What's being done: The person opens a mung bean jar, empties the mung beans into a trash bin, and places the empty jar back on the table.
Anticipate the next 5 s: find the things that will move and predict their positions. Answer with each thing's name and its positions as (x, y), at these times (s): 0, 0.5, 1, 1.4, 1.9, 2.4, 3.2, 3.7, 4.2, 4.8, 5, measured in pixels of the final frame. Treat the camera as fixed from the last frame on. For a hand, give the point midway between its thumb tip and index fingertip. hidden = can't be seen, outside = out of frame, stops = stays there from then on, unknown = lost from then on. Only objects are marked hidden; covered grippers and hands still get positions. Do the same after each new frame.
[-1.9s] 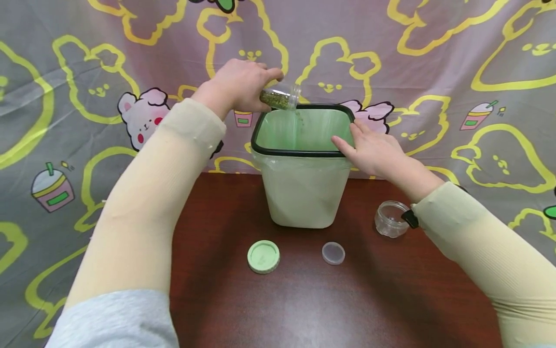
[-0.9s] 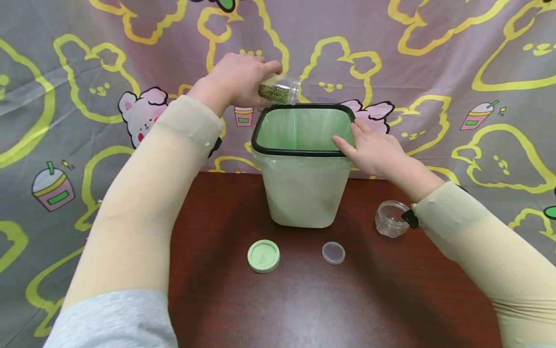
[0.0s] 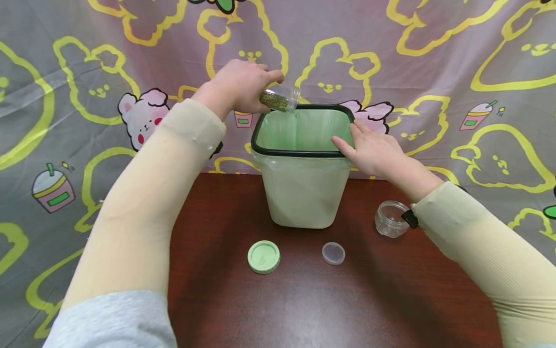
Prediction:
tall clear plastic jar: (275, 96) (274, 97) (275, 99) (275, 93) (276, 98) (276, 97) (276, 96) (279, 86) (278, 94) stops

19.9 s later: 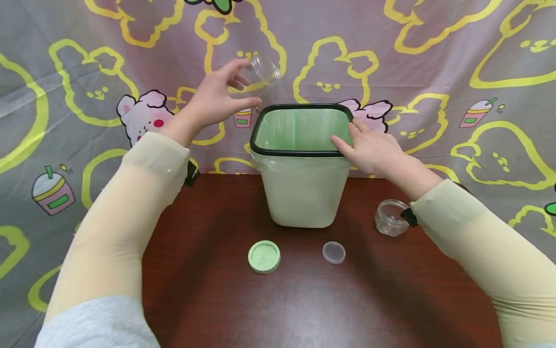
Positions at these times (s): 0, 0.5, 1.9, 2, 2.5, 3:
tall clear plastic jar: (248, 79) (235, 90) (210, 192) (211, 199) (212, 216) hidden
left hand: (256, 82) (241, 86) (214, 187) (215, 196) (216, 213) unknown

